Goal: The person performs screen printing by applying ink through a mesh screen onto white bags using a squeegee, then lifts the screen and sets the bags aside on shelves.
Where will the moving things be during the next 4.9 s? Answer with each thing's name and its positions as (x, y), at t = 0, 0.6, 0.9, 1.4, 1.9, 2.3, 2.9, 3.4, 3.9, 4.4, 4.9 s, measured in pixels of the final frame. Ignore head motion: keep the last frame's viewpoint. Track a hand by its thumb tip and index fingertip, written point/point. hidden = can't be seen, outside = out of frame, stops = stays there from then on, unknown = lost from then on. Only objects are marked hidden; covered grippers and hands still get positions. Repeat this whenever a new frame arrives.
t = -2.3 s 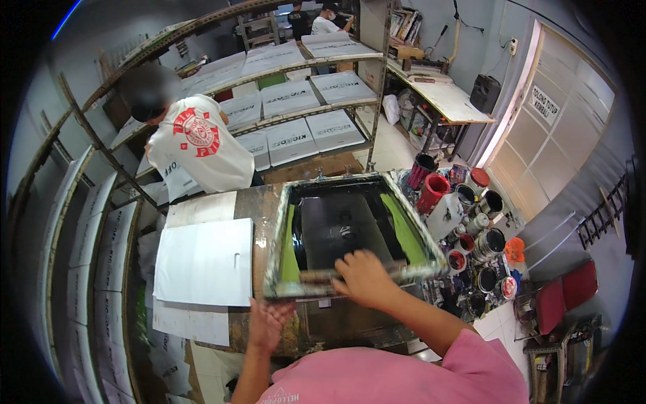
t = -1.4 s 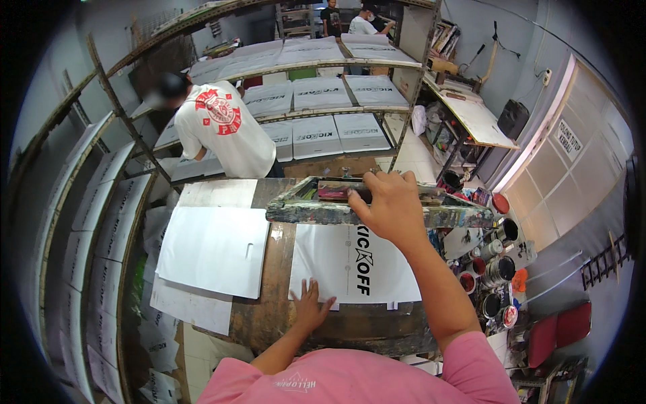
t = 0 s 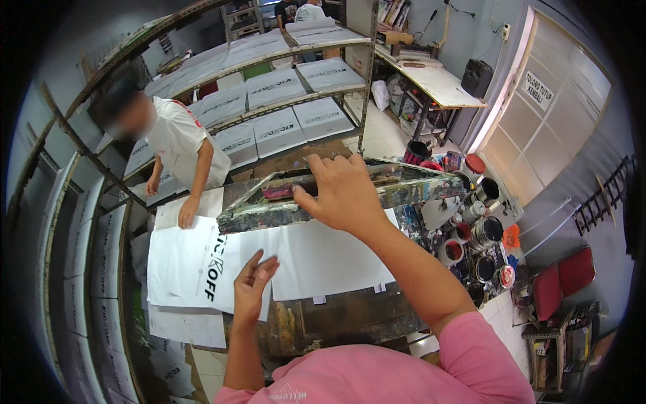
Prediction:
ink-stained screen printing frame: (343, 194) (341, 240) (340, 245) (341, 247) (341, 247) (343, 219) (336, 187) (331, 187) (325, 183) (338, 191) (336, 193)
wooden squeegee: (318, 189) (347, 299) (343, 286) (325, 200) (335, 252) (336, 238) (306, 176) (304, 181) (298, 170) (306, 189) (309, 199)
white KICKOFF bag: (328, 258) (328, 258) (328, 258) (328, 258) (328, 258) (328, 258) (331, 249) (323, 253) (243, 273) (148, 199) (148, 199)
left hand: (264, 270)/(260, 252) (266, 310)/(286, 315) (271, 312)/(291, 324) (274, 313)/(296, 321) (268, 315)/(287, 318) (219, 285)/(252, 266) (319, 306)/(290, 289) (266, 276)/(261, 264) (187, 290)/(173, 277) (324, 330)/(313, 332) (308, 305)/(307, 303)
right hand: (300, 189)/(318, 166) (337, 313)/(338, 300) (334, 297)/(332, 283) (313, 207)/(320, 201) (320, 261)/(327, 250) (309, 249)/(320, 235) (293, 174)/(317, 173) (291, 182)/(312, 175) (293, 168)/(316, 164) (291, 186)/(311, 177) (293, 199)/(312, 180)

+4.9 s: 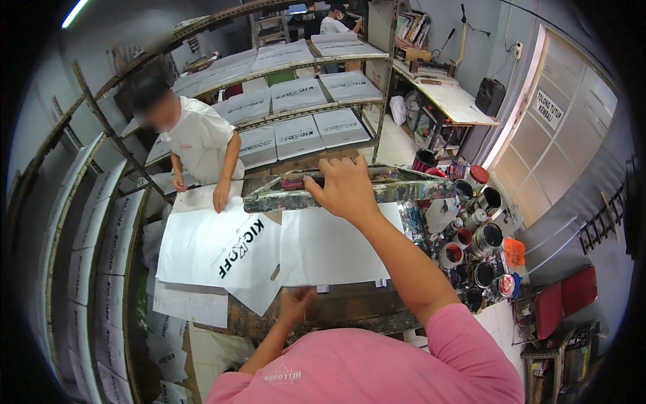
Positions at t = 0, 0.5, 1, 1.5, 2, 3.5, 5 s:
ink-stained screen printing frame: (348, 188) (347, 229) (347, 240) (345, 238) (345, 238) (340, 185) (347, 190)
wooden squeegee: (323, 183) (344, 274) (346, 284) (336, 196) (340, 232) (320, 176) (332, 186)
white KICKOFF bag: (338, 247) hidden hidden hidden hidden (319, 234) (190, 185)
left hand: (312, 289)/(312, 290) (248, 283)/(277, 295) (275, 295)/(291, 310) (278, 298)/(297, 313) (276, 293)/(298, 299) (282, 261)/(277, 250) (346, 299)/(334, 274)
right hand: (310, 180)/(327, 168) (331, 280)/(335, 265) (338, 296)/(335, 280) (324, 202)/(331, 197) (328, 239)/(335, 230) (314, 177)/(330, 169) (311, 189)/(328, 182)

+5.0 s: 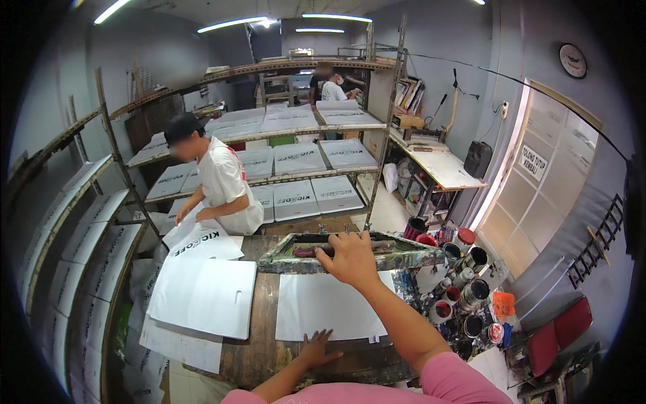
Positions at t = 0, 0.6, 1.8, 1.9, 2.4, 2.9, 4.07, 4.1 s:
ink-stained screen printing frame: (351, 255) (347, 294) (340, 297) (340, 297) (345, 289) (347, 253) (342, 245) (341, 244)
wooden squeegee: (338, 250) (348, 337) (340, 286) (343, 314) (351, 324) (340, 243) (337, 230) (336, 230)
white KICKOFF bag: (333, 305) hidden hidden hidden hidden (337, 305) (288, 313) (281, 313)
left hand: (341, 354)/(329, 331) (267, 338)/(287, 350) (279, 350)/(302, 360) (280, 349)/(301, 359) (260, 332)/(286, 336) (318, 343)/(294, 327) (224, 320)/(224, 313) (218, 320)/(218, 313)
right hand: (319, 252)/(334, 246) (333, 342)/(337, 332) (327, 290)/(336, 287) (331, 318)/(340, 314) (338, 332)/(343, 318) (332, 244)/(348, 240) (330, 231)/(344, 225) (330, 231)/(343, 225)

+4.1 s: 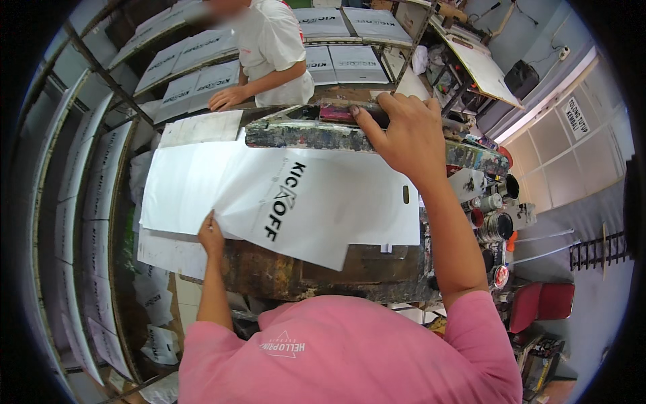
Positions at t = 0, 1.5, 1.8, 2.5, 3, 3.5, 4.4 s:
ink-stained screen printing frame: (371, 133) (351, 189) (351, 189) (351, 189) (351, 189) (351, 189) (367, 168)
wooden squeegee: (368, 113) (355, 149) (359, 134) (355, 148) (355, 206) (357, 238) (368, 177)
white KICKOFF bag: (283, 205) (261, 76) (261, 76) (261, 76) hidden hidden hidden
white KICKOFF bag: (384, 202) hidden hidden hidden hidden hidden (340, 211)
left hand: (212, 219)/(211, 210) (282, 256)/(300, 263) (282, 259)/(301, 267) (281, 257)/(304, 266) (281, 256)/(299, 266) (281, 244)/(302, 253) (329, 234)/(306, 207)
right hand: (360, 115)/(379, 107) (349, 154)/(344, 142) (353, 139)/(349, 129) (344, 154)/(346, 145) (345, 216)/(344, 198) (346, 244)/(353, 234) (365, 181)/(377, 162)

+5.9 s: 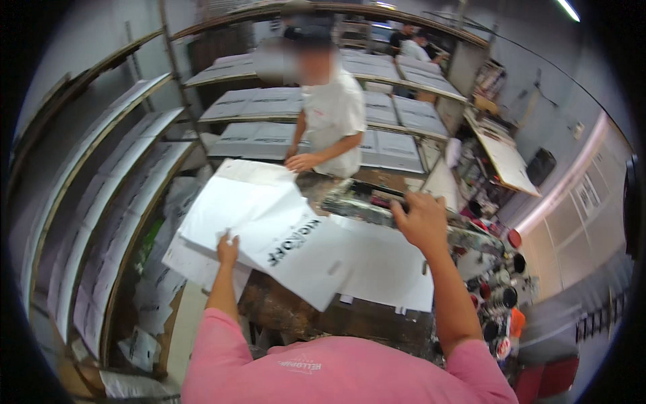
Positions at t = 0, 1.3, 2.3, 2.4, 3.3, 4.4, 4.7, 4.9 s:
ink-stained screen printing frame: (409, 215) (408, 206) (418, 204) (403, 205) (387, 259) (380, 254) (380, 254) (387, 252)
wooden squeegee: (404, 204) (424, 192) (440, 194) (423, 199) (371, 310) (380, 228) (377, 293) (383, 291)
white KICKOFF bag: (293, 242) (324, 162) (324, 162) (324, 162) hidden hidden hidden hidden
left hand: (236, 237)/(227, 230) (296, 319)/(262, 299) (299, 320)/(268, 301) (292, 317)/(260, 302) (301, 285)/(315, 302) (295, 291)/(307, 305) (306, 288)/(319, 298) (303, 281)/(326, 289)
right hand: (393, 204)/(407, 204) (423, 191)/(433, 183) (449, 197)/(442, 182) (417, 197)/(423, 192) (354, 315)/(359, 305) (366, 230)/(372, 225) (359, 296)/(368, 287) (366, 293)/(377, 275)

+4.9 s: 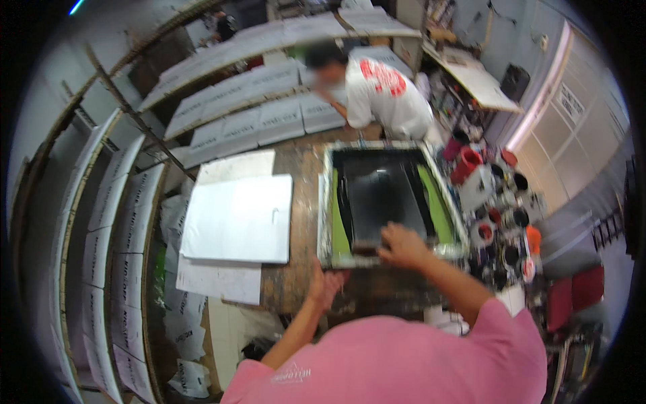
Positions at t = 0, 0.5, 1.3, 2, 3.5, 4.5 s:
ink-stained screen printing frame: (389, 204) (403, 179) (391, 145) (409, 167) (381, 216) (404, 178)
wooden squeegee: (396, 245) (392, 172) (383, 116) (397, 154) (374, 173) (390, 167)
white KICKOFF bag: hidden (380, 231) (372, 216) (275, 221) (316, 116) (316, 116)
white KICKOFF bag: hidden hidden hidden (384, 221) hidden (379, 233)
left hand: (314, 258)/(339, 259) (360, 267)/(340, 243) (317, 238)/(311, 230) (313, 222)/(304, 203) (312, 273)/(331, 282) (356, 261)/(335, 240)
right hand: (379, 252)/(385, 231) (380, 174)/(392, 165) (373, 115)/(381, 105) (383, 156)/(399, 132) (361, 179)/(367, 173) (374, 168)/(390, 162)

